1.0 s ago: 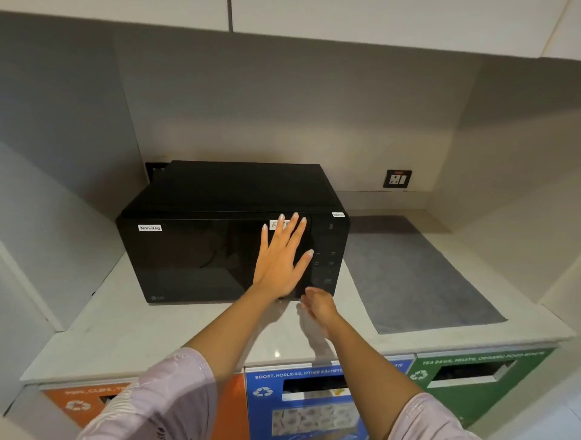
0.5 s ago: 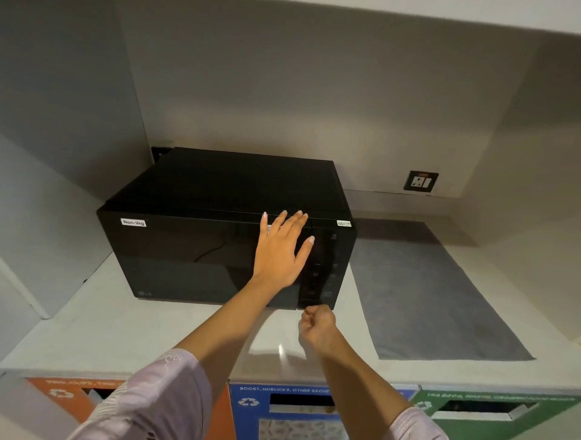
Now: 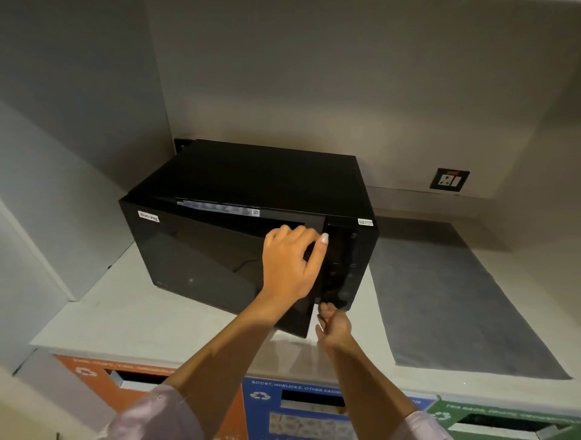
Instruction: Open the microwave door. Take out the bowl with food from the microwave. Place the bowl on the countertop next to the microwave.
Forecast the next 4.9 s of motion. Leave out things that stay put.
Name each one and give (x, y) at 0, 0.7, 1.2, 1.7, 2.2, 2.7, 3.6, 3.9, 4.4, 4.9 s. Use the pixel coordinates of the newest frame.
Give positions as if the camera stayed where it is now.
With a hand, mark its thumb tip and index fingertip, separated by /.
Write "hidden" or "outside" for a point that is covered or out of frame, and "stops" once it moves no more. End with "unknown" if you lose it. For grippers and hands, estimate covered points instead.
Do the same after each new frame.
black microwave door: (222, 267) (101, 367) (10, 373) (73, 302) stops
glass bowl with orange food: hidden (237, 227) (237, 227) (237, 227) (237, 227) (243, 228) (242, 242) (245, 275) (297, 321) (408, 320)
left hand: (321, 232)/(320, 245) (178, 266)/(141, 218) (113, 291)/(113, 226) (171, 277)/(168, 249) (217, 250)/(210, 239) (224, 224)/(220, 216) (224, 234)/(232, 231) (226, 274)/(231, 272) (276, 316)/(283, 313) (396, 305)/(390, 311)
right hand: (324, 315)/(320, 306) (144, 273)/(146, 266) (102, 292)/(103, 271) (141, 303)/(146, 293) (244, 271)/(245, 253) (257, 235)/(263, 220) (264, 241)/(262, 240) (268, 275)/(266, 276) (321, 326)/(319, 334) (433, 331)/(431, 336)

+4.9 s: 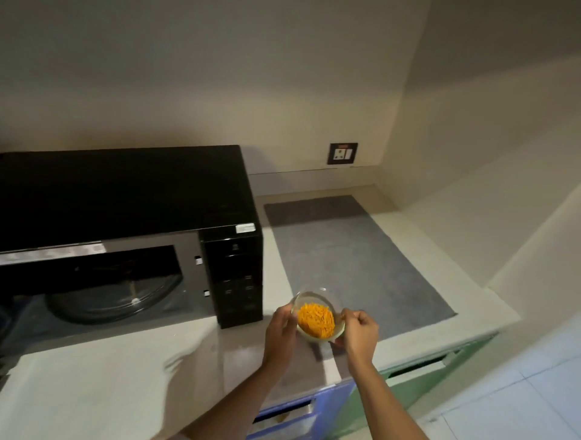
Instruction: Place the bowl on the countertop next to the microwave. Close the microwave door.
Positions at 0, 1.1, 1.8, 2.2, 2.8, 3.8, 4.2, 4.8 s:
black microwave door: outside outside outside outside outside (13, 393) (26, 348) (34, 338)
glass bowl with orange food: (317, 317) (347, 254) (343, 259) stops
left hand: (300, 308)/(300, 311) (339, 249)/(331, 250) (340, 216)/(334, 183) (181, 213)/(161, 166) outside (55, 270)/outside (99, 273)/(81, 223) (99, 267)/(85, 223)
right hand: (344, 316)/(342, 322) (360, 258)/(355, 254) (346, 183)/(342, 171) (180, 182)/(175, 153) (51, 280)/(52, 234) (50, 269)/(74, 231) (119, 284)/(108, 226) (139, 271)/(117, 219)

